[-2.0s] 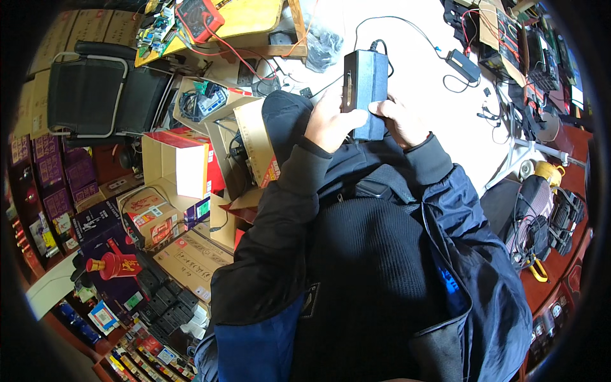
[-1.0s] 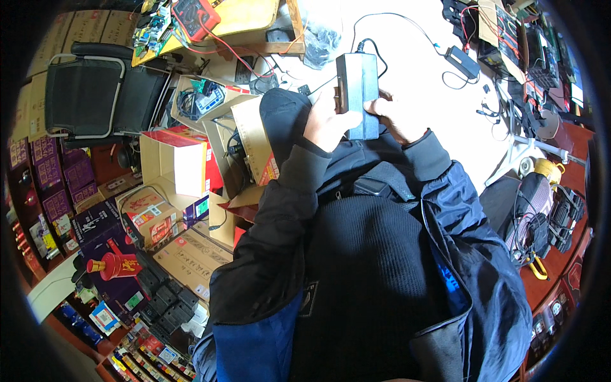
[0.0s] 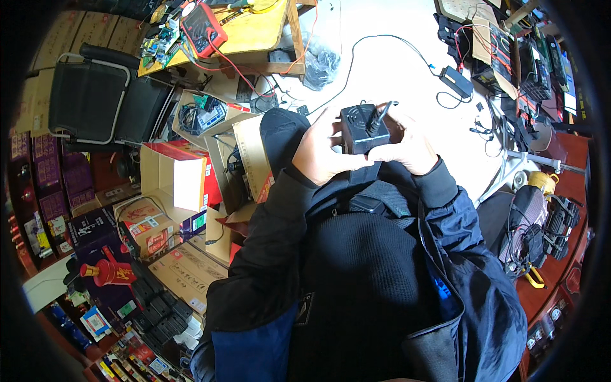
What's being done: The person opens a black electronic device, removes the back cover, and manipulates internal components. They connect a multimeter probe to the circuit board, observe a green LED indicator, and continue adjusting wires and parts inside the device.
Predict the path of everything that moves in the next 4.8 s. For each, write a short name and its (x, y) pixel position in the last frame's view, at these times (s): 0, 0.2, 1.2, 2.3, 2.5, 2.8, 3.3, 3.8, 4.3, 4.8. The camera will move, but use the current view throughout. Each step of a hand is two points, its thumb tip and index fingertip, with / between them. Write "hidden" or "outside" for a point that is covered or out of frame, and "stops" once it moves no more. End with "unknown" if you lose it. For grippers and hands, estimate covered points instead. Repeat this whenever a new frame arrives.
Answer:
black charger body with circuit board and cables: (368, 130) (366, 129) (350, 143) (334, 150) (333, 148) (328, 146) (338, 147) (346, 141) (335, 137) (340, 123)
black plastic charger cover: (351, 132) (349, 131) (336, 145) (319, 155) (318, 154) (315, 152) (324, 153) (331, 139) (321, 134) (325, 120)
left hand: (369, 166)/(354, 111) (370, 160)/(354, 111) (334, 163)/(348, 125) (321, 180)/(342, 170) (315, 178)/(344, 163) (318, 154)/(313, 128) (337, 145)/(333, 123) (349, 142)/(344, 115) (338, 140)/(339, 116) (341, 129)/(337, 104)
right hand: (371, 158)/(369, 114) (368, 161)/(369, 115) (456, 159)/(413, 123) (352, 162)/(331, 125) (352, 162)/(329, 124) (345, 171)/(332, 114) (346, 165)/(336, 116) (348, 142)/(338, 104) (342, 134)/(335, 104) (345, 125)/(342, 91)

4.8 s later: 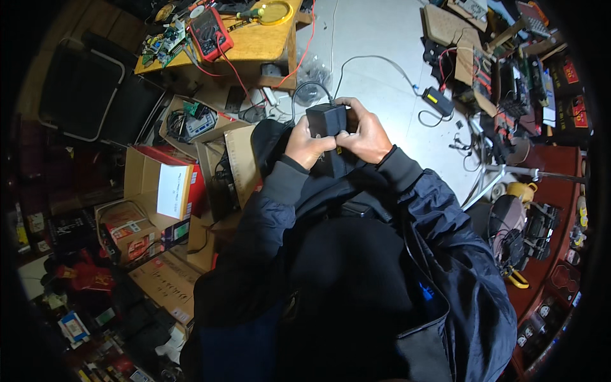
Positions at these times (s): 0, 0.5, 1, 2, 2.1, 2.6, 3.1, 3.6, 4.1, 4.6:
black charger body with circuit board and cables: (334, 134) (338, 144) (355, 133) (335, 150) (334, 149) (329, 147) (329, 145) (328, 144) (332, 146) (335, 147)
black plastic charger cover: (320, 130) (324, 144) (342, 132) (324, 151) (323, 150) (320, 150) (319, 148) (319, 147) (322, 145) (325, 146)
left hand: (334, 139)/(331, 116) (336, 146)/(335, 122) (354, 134)/(344, 112) (331, 146)/(320, 127) (330, 145)/(319, 125) (325, 143)/(319, 127) (326, 146)/(319, 126) (331, 153)/(320, 131) (339, 153)/(316, 127) (342, 157)/(319, 126)
right hand: (340, 135)/(337, 104) (342, 143)/(338, 115) (360, 128)/(355, 103) (340, 150)/(333, 121) (340, 156)/(334, 123) (345, 169)/(339, 138) (348, 161)/(344, 145) (346, 164)/(343, 146) (343, 168)/(341, 144) (340, 173)/(340, 142)

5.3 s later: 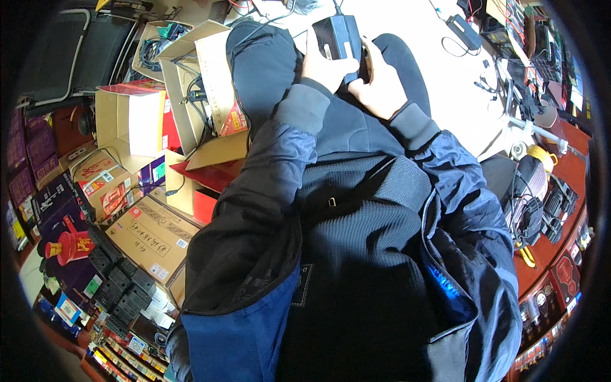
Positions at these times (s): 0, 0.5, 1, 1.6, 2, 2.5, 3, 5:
black charger body with circuit board and cables: (344, 48) (349, 53) (356, 61) (359, 62) (361, 63) (362, 54) (357, 50) (352, 48)
black plastic charger cover: (328, 46) (334, 50) (340, 55) (343, 56) (343, 56) (347, 52) (341, 47) (341, 47)
left hand: (356, 63)/(312, 28) (353, 64)/(322, 37) (363, 78)/(328, 38) (362, 80)/(328, 38) (363, 80)/(325, 38) (370, 78)/(330, 37) (365, 71)/(321, 30) (357, 69)/(331, 30)
right hand: (353, 77)/(362, 38) (359, 71)/(363, 37) (363, 56)/(364, 28) (362, 58)/(365, 30) (361, 63)/(367, 35) (360, 59)/(367, 38) (360, 59)/(363, 40) (346, 59)/(349, 34)

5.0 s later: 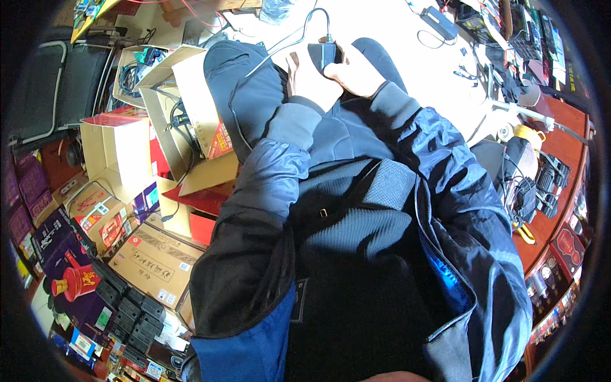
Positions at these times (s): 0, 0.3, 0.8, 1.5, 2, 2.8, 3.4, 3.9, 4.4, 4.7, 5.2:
black charger body with circuit board and cables: (327, 57) (332, 57) (306, 64) (315, 81) (324, 82) (351, 74) (352, 69) (355, 68) stops
black plastic charger cover: (316, 57) (323, 59) (290, 67) (300, 86) (310, 87) (316, 106) (298, 91) (296, 88) stops
left hand: (334, 78)/(305, 42) (332, 74)/(310, 44) (303, 65)/(279, 43) (314, 87)/(321, 75) (322, 89)/(326, 76) (311, 103)/(327, 81) (275, 84)/(310, 65) (273, 80)/(307, 60) (273, 77)/(312, 60) stops
right hand: (323, 70)/(323, 43) (329, 65)/(331, 35) (312, 83)/(312, 56) (324, 95)/(324, 66) (340, 92)/(333, 67) (381, 69)/(351, 75) (387, 63)/(341, 70) (388, 63)/(344, 66) stops

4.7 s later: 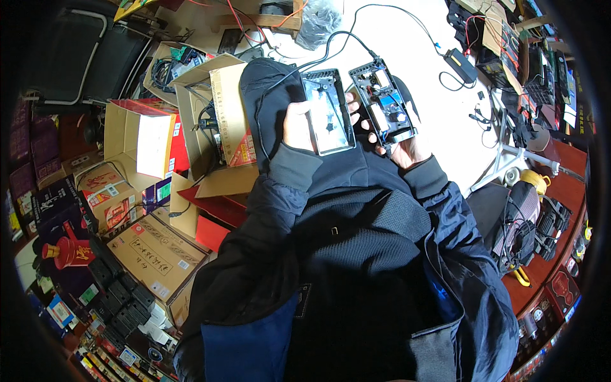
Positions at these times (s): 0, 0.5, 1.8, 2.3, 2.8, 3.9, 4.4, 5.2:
black charger body with circuit board and cables: (383, 102) (383, 102) (395, 86) (381, 90) (383, 83) (371, 95) (358, 100) (367, 96)
black plastic charger cover: (327, 112) (328, 112) (186, 167) (177, 59) (174, 58) (232, 111) outside outside
left hand: (309, 99)/(343, 89) (310, 97)/(343, 89) (166, 169)/(189, 141) (155, 75)/(173, 56) (160, 75)/(171, 59) (231, 115)/(233, 114) (136, 7)/(149, 3) outside
right hand: (410, 103)/(372, 103) (411, 103)/(372, 102) (429, 92)/(385, 92) (414, 89)/(369, 92) (425, 92)/(380, 81) (401, 112)/(371, 92) (389, 117)/(360, 104) (396, 117)/(369, 103)

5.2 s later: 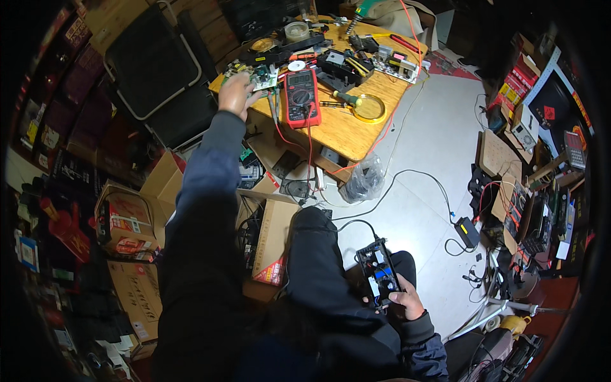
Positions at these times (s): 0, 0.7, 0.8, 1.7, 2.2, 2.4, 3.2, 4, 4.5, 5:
black charger body with circuit board and cables: (380, 274) (373, 244) (373, 247) (367, 253) (366, 251) (367, 249) (367, 250) (367, 250) (362, 249) (354, 249)
left hand: (246, 73)/(248, 73) (361, 223)/(384, 218) (360, 225)/(381, 220) (323, 237)/(361, 217) (324, 230)/(361, 220) (325, 231)/(361, 221) (325, 233)/(359, 221) (325, 234)/(361, 223) (361, 254)/(372, 238) (356, 261)/(364, 229)
right hand: (394, 294)/(379, 278) (402, 264)/(387, 238) (396, 275)/(392, 244) (377, 283)/(392, 252) (383, 275)/(393, 250) (385, 272)/(394, 250) (380, 282)/(400, 248) (383, 279)/(400, 250) (381, 285)/(398, 251) (384, 277)/(382, 274)

